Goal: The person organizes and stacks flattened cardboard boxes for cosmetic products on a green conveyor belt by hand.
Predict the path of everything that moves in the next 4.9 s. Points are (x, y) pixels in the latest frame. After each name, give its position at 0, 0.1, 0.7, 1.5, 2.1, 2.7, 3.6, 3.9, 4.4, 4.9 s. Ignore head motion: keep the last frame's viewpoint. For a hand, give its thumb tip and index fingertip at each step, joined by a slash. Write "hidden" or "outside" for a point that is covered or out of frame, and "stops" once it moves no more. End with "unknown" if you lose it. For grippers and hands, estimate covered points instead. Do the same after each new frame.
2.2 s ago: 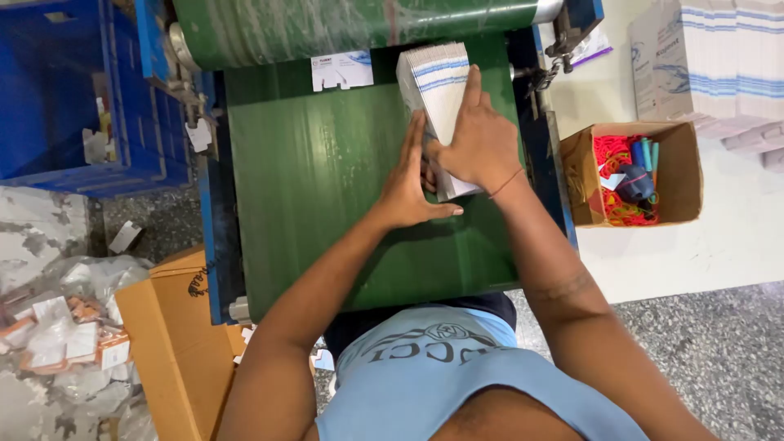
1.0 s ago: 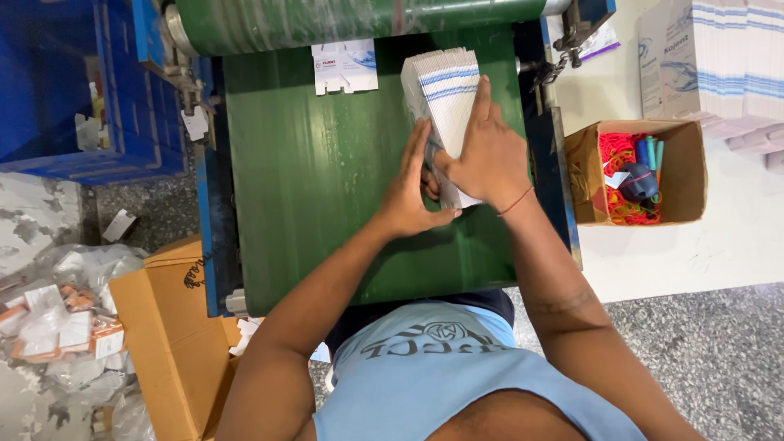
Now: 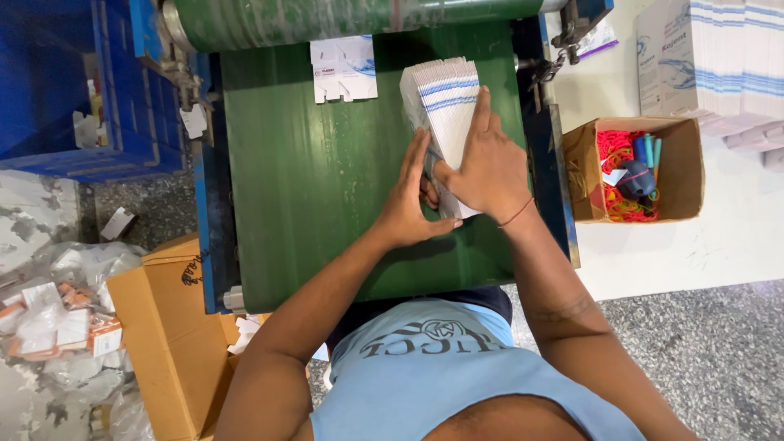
thick stack of flattened white-and-blue cartons: (446, 130) (447, 130) (446, 133) (448, 143) (455, 113) (439, 131) (432, 104) (467, 169) (429, 141) (436, 110)
small batch of flattened white-and-blue cartons: (344, 69) (344, 69) (344, 69) (368, 62) (340, 130) (401, 132) hidden hidden hidden hidden
few flattened white-and-blue cartons: hidden hidden hidden hidden (389, 45) (389, 45) (384, 36) (342, 95) (390, 104) hidden
left hand: (456, 224)/(420, 132) (456, 224)/(421, 132) (389, 162)/(372, 138) (343, 52)/(339, 45) (317, 178)/(298, 155) (428, 231)/(386, 130) (336, 31)/(349, 43) (312, 102)/(328, 103) (429, 239)/(392, 154) (433, 202)/(417, 97)
right hand: (442, 167)/(494, 86) (441, 165)/(494, 86) (439, 169)/(492, 91) (442, 175)/(491, 97) (446, 144)/(508, 69) (430, 228)/(444, 132) (421, 140)/(446, 51) (461, 213)/(481, 129) (437, 230)/(458, 139) (435, 203)/(445, 122)

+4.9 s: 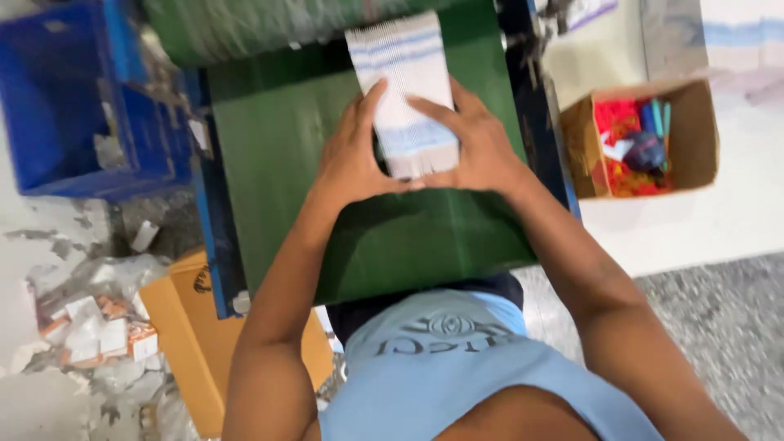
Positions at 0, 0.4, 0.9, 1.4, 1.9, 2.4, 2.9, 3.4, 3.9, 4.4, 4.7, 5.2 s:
thick stack of flattened white-and-blue cartons: (404, 96) (408, 101) (419, 82) (438, 224) (501, 229) (652, 278) (609, 258) (608, 232) (576, 273) (558, 248) (560, 250) (606, 197)
red rubber band: hidden hidden hidden hidden hidden hidden hidden hidden (528, 171) (562, 185) (584, 194) (626, 211)
left hand: (417, 190)/(382, 85) (426, 192)/(380, 83) (430, 187)/(388, 91) (433, 239)/(429, 212) (496, 247)/(491, 191) (620, 171)/(623, 171) (639, 179)/(633, 171) (596, 216)/(595, 218) (519, 127)/(525, 123) (578, 219)/(654, 150) (590, 229)/(630, 226) (560, 258)/(522, 252)
right hand: (415, 194)/(414, 107) (413, 176)/(422, 76) (410, 123)/(464, 24) (465, 253)/(452, 180) (525, 272)/(512, 225) (677, 333)/(661, 279) (632, 298)/(627, 258) (647, 286)/(622, 229) (637, 335)/(601, 254) (590, 307)/(604, 225) (592, 289)/(601, 227) (657, 231)/(627, 199)

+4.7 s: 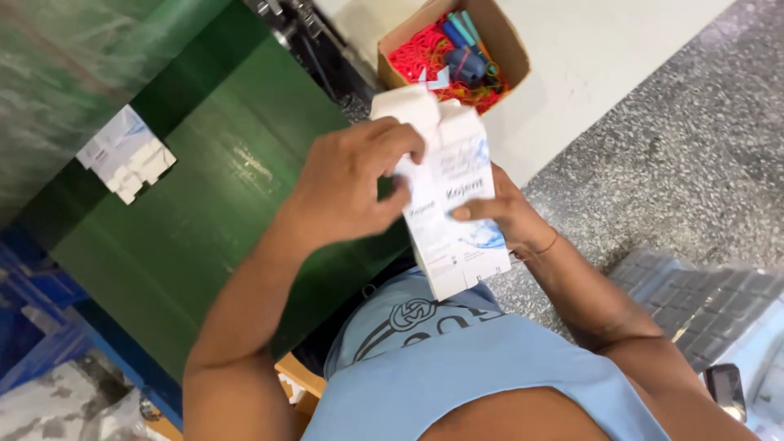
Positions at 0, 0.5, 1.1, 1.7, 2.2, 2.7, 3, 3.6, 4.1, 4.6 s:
thick stack of flattened white-and-blue cartons: (443, 190) (456, 122) (440, 141) outside outside outside outside stops
red rubber band: (402, 144) (438, 139) (433, 186) (460, 11) hidden hidden hidden hidden hidden hidden
stack of flattened white-and-blue cartons: (126, 153) (126, 153) (126, 153) (126, 153) (126, 153) (126, 153) (126, 153) (126, 153) (145, 178) (141, 176)
left hand: (402, 182)/(422, 163) (415, 212)/(380, 229) (419, 232)/(393, 167) (426, 208)/(404, 167) (421, 214)/(417, 199) (422, 217)/(419, 202) (405, 217)/(403, 205) (154, 242)/(130, 242) (109, 177)/(89, 183) (122, 176)/(87, 180)
right hand: (458, 220)/(444, 157) (467, 142)/(440, 124) (453, 166)/(442, 129) (488, 65)/(506, 5) outside outside (352, 8)/outside (184, 203)/(187, 178) (127, 177)/(116, 148) (149, 176)/(144, 134)

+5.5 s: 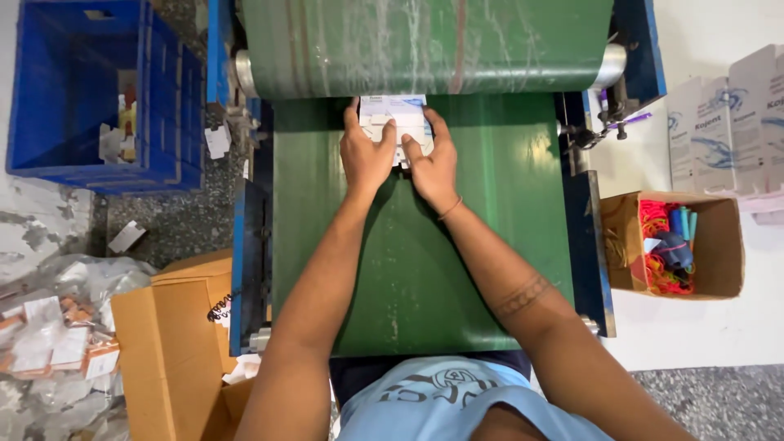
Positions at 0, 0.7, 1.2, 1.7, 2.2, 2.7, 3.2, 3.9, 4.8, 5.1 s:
left hand: (391, 120)/(357, 95) (394, 126)/(362, 95) (395, 128)/(361, 100) (391, 115)/(368, 107) (393, 130)/(363, 106) (394, 136)/(365, 111) (393, 136)/(366, 112) (395, 143)/(365, 118) (394, 146)/(364, 121) (396, 149)/(363, 123)
right hand: (407, 137)/(426, 108) (410, 140)/(431, 110) (410, 137)/(429, 112) (413, 139)/(432, 117) (411, 151)/(429, 124) (410, 156)/(433, 125) (409, 159)/(433, 126) (407, 165)/(432, 131) stops

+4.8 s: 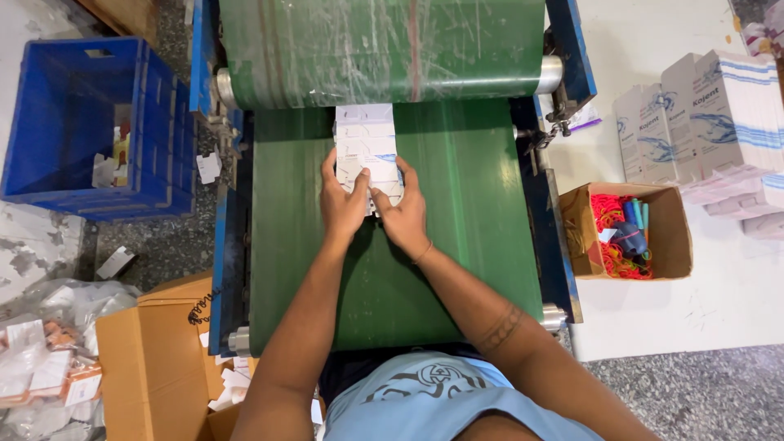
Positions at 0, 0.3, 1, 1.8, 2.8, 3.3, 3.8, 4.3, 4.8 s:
stack of flattened white-and-blue cartons: (366, 159) (365, 160) (369, 160) (370, 149) (370, 148) (369, 147) (372, 148) (381, 126) (354, 254)
left hand: (365, 172)/(336, 149) (366, 174)/(335, 151) (368, 180)/(337, 157) (364, 139)/(348, 129) (363, 141)/(349, 126) (364, 145)/(343, 125) (367, 148)/(344, 126) (360, 100)/(348, 92) (335, 258)/(324, 224)
right hand: (377, 191)/(398, 159) (376, 194)/(398, 161) (378, 198)/(398, 164) (381, 155)/(395, 126) (381, 161)/(396, 131) (381, 163)/(396, 132) (383, 164)/(398, 133) (391, 154)/(413, 127) (371, 253)/(397, 183)

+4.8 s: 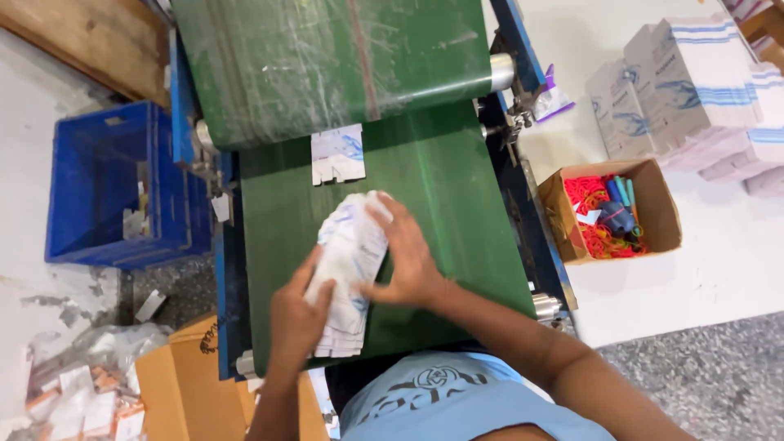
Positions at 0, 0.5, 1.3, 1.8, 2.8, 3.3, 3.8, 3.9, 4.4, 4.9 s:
stack of flattened white-and-blue cartons: (348, 272) (425, 222) (436, 182) (434, 178) (436, 180) (426, 178) (427, 183) (427, 184) (449, 191) (418, 207)
small batch of flattened white-and-blue cartons: (338, 154) (338, 154) (338, 154) (338, 154) (338, 154) (367, 152) (364, 131) (362, 131) (299, 203) (388, 193)
left hand: (331, 278)/(319, 245) (443, 289)/(425, 208) (443, 251)/(424, 175) (442, 246)/(418, 182) (404, 201)/(392, 184) (371, 198)/(325, 169) (338, 118)/(326, 121) (343, 113)/(331, 119) (298, 233)/(281, 208) (426, 289)/(405, 208)
right hand: (363, 270)/(380, 202) (413, 285)/(434, 212) (428, 222)/(434, 184) (417, 232)/(429, 175) (435, 231)/(436, 180) (431, 232)/(430, 182) (435, 237)/(432, 188) (434, 238)/(433, 189) (464, 240)/(471, 187) (419, 285)/(421, 207)

